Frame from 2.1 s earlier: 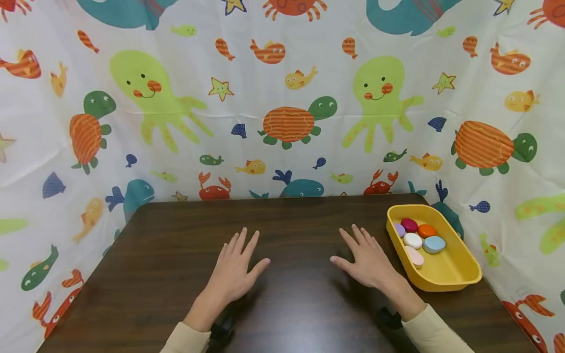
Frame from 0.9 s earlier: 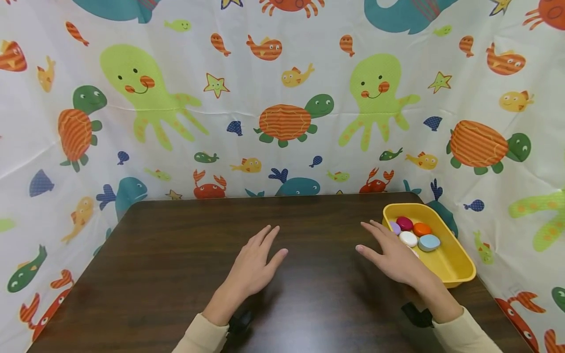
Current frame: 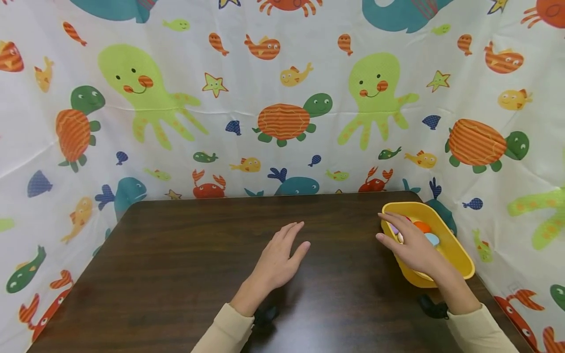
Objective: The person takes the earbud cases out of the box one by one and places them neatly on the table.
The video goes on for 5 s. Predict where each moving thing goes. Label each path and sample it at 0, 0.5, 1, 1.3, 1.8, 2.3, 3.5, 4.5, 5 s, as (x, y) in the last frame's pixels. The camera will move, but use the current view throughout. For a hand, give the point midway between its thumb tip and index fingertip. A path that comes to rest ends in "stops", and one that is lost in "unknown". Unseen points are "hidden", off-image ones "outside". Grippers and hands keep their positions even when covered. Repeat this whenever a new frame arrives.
left hand: (289, 232) (296, 228) (300, 223) (306, 222) (314, 220) (325, 221) (342, 232) (353, 235) (359, 234)
right hand: (358, 223) (370, 221) (382, 220) (391, 220) (403, 221) (413, 222) (423, 229) (424, 232) (422, 233)

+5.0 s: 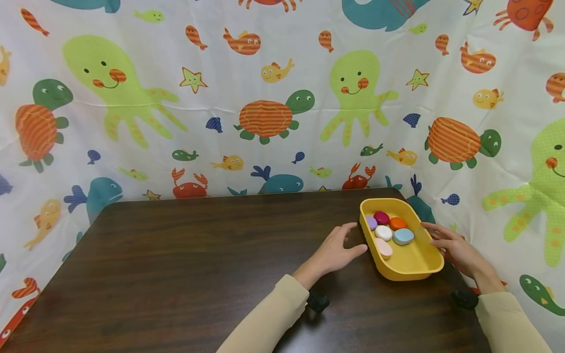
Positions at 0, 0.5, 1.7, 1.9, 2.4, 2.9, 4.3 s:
yellow plastic box: (401, 239) (401, 239) (397, 238) (397, 238) (394, 238) (388, 238) (377, 239)
left hand: (342, 232) (349, 232) (354, 235) (354, 234) (350, 234) (343, 234) (332, 235)
right hand: (403, 229) (401, 228) (397, 227) (397, 227) (394, 228) (390, 230) (380, 231)

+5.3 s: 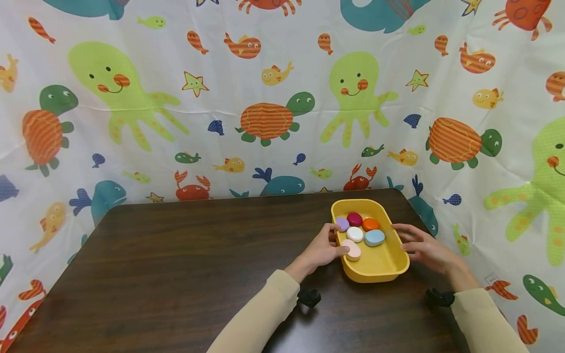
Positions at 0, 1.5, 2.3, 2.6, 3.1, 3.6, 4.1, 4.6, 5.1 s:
yellow plastic box: (370, 240) (353, 242) (345, 241) (342, 242) (336, 242) (330, 244) (323, 245) (316, 246) (308, 247)
left hand: (326, 236) (310, 238) (301, 238) (299, 238) (293, 239) (286, 240) (278, 241) (272, 242) (265, 244)
right hand: (375, 233) (360, 234) (351, 235) (349, 235) (343, 235) (336, 237) (330, 238) (324, 239) (316, 240)

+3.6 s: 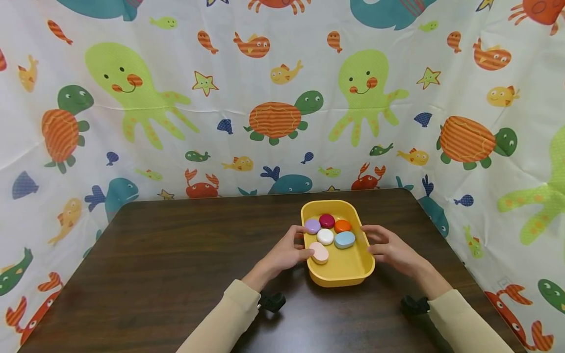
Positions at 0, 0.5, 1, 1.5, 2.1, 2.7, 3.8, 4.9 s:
yellow plastic box: (337, 243) (330, 244) (323, 245) (316, 246) (307, 246) (297, 248) (282, 249) (266, 249)
left hand: (293, 239) (286, 239) (279, 241) (272, 242) (263, 242) (253, 243) (239, 244) (224, 244)
right hand: (344, 236) (338, 237) (331, 238) (324, 239) (316, 239) (307, 241) (293, 242) (278, 242)

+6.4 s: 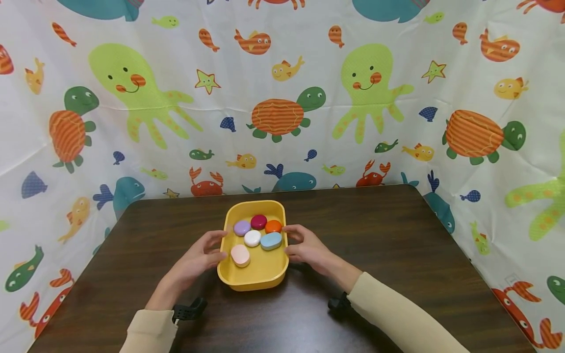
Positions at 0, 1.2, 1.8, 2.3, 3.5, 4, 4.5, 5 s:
right hand: (266, 237) (259, 237) (258, 239) (259, 237) (259, 233) (250, 231) (241, 230) (234, 232)

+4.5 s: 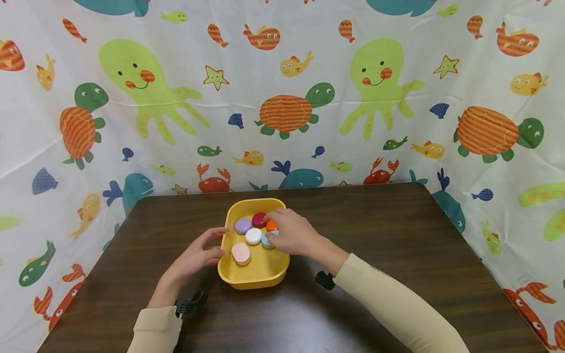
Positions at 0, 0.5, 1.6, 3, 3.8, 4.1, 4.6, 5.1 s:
light blue earbud case: (269, 240) hidden hidden (258, 249) (254, 248) stops
right hand: (249, 227) (242, 229) (235, 239) (241, 246) (237, 249) stops

